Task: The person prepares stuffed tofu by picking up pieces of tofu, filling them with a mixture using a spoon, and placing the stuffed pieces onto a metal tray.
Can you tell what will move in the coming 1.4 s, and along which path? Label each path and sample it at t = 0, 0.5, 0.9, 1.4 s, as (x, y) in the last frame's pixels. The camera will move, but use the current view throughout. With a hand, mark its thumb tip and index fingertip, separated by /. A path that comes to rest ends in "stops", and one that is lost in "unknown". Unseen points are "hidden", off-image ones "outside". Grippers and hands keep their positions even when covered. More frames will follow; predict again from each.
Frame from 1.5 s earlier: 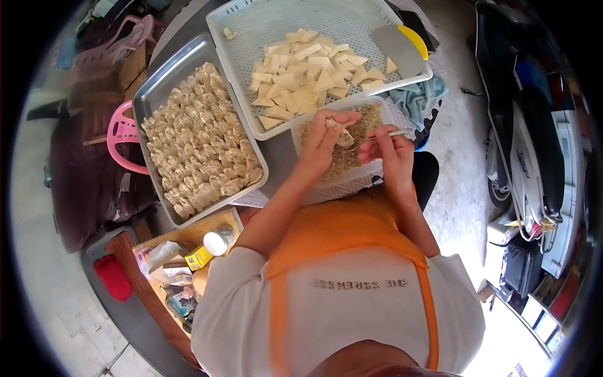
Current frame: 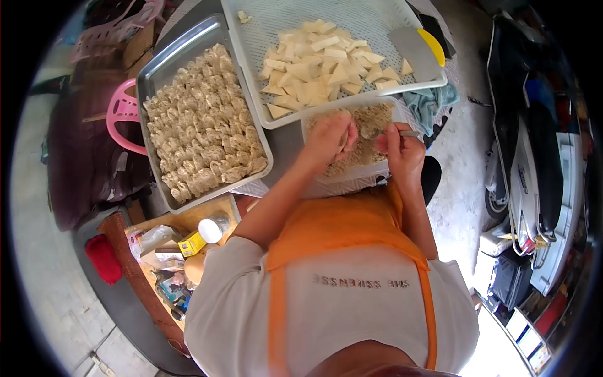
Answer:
stuffed tofu piece: (344, 138) (254, 64) (210, 37) (214, 47)
left hand: (348, 119)/(357, 137) (304, 87)/(309, 105) (208, 26)/(207, 23) (218, 31)/(218, 41)

